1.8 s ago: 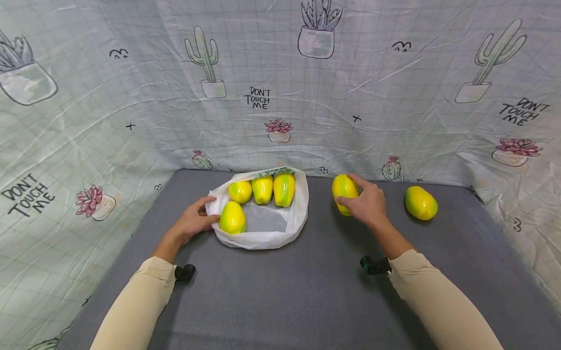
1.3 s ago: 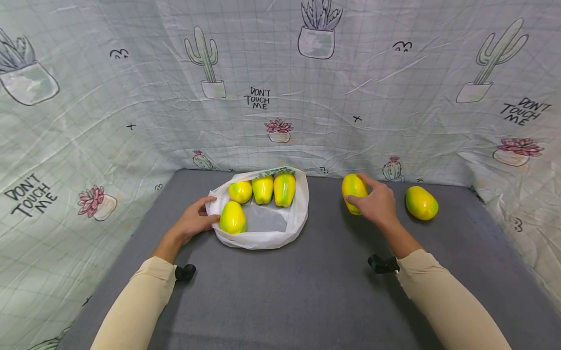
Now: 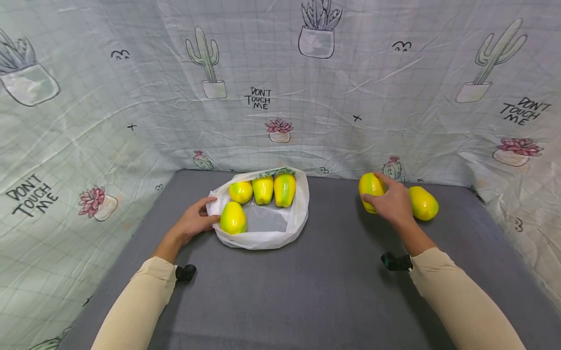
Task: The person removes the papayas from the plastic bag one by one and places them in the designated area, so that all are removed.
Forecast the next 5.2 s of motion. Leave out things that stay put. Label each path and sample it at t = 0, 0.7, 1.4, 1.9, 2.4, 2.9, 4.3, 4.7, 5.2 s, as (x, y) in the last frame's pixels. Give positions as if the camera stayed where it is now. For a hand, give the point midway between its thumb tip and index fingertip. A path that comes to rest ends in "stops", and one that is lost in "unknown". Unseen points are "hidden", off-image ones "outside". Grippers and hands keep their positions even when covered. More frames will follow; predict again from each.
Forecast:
yellow-green papaya: (372, 193) (379, 193) (383, 194) (383, 195) (383, 196) (381, 196) stops
right hand: (368, 184) (377, 184) (382, 185) (382, 186) (382, 187) (381, 186) (378, 186) (376, 181) (364, 181)

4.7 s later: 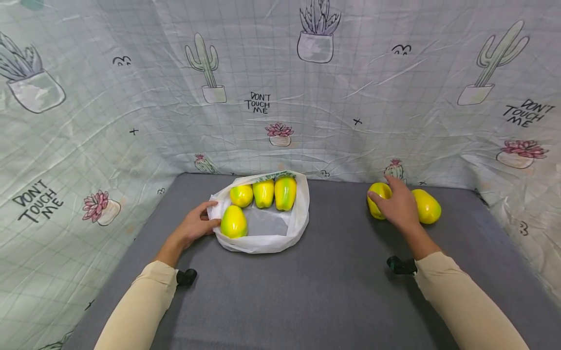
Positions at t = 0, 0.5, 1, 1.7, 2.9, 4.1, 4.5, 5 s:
right hand: (377, 184) (364, 185) (348, 189) (329, 197) (293, 203) (253, 208) (241, 208) (230, 210)

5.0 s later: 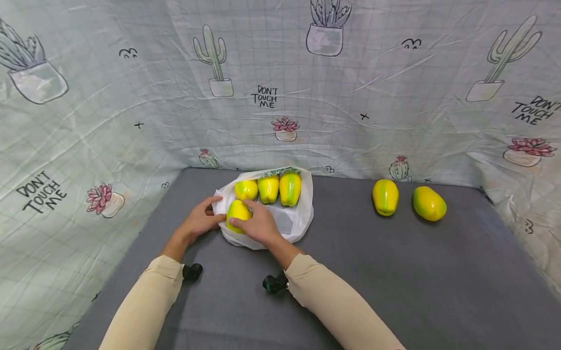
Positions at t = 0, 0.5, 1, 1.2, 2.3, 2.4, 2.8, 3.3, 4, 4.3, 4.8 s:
yellow-green papaya: (238, 216) (236, 217) (242, 214) (244, 212) (273, 200) (276, 199) (287, 194) (301, 188) (322, 186) (328, 186) (336, 185)
right hand: (235, 210) (232, 213) (239, 207) (241, 205) (273, 192) (276, 192) (286, 188) (300, 182) (322, 179) (329, 179) (337, 178)

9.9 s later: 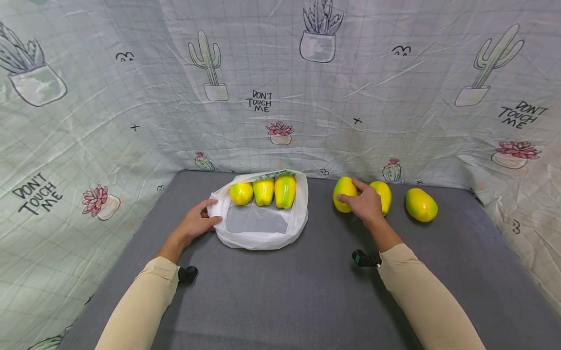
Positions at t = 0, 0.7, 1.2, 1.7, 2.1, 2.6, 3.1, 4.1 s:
right hand: (345, 187) (344, 187) (341, 187) (341, 188) (342, 184) (332, 178) (307, 178) (283, 183)

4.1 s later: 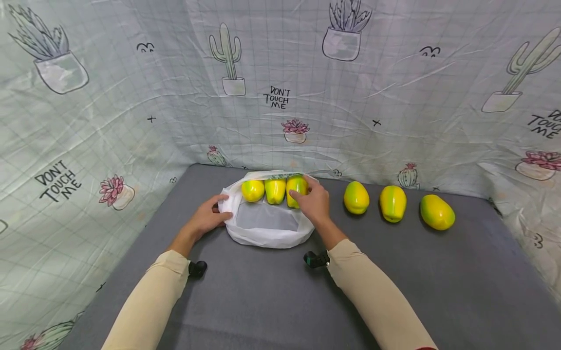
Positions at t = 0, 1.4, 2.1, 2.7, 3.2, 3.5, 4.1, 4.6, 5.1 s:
yellow-green papaya: (296, 192) (305, 190) (323, 194) (341, 198) (356, 201) (367, 204) (382, 207) (399, 211) (412, 217)
right hand: (296, 183) (305, 186) (326, 191) (346, 195) (361, 198) (371, 201) (388, 204) (404, 207) (417, 213)

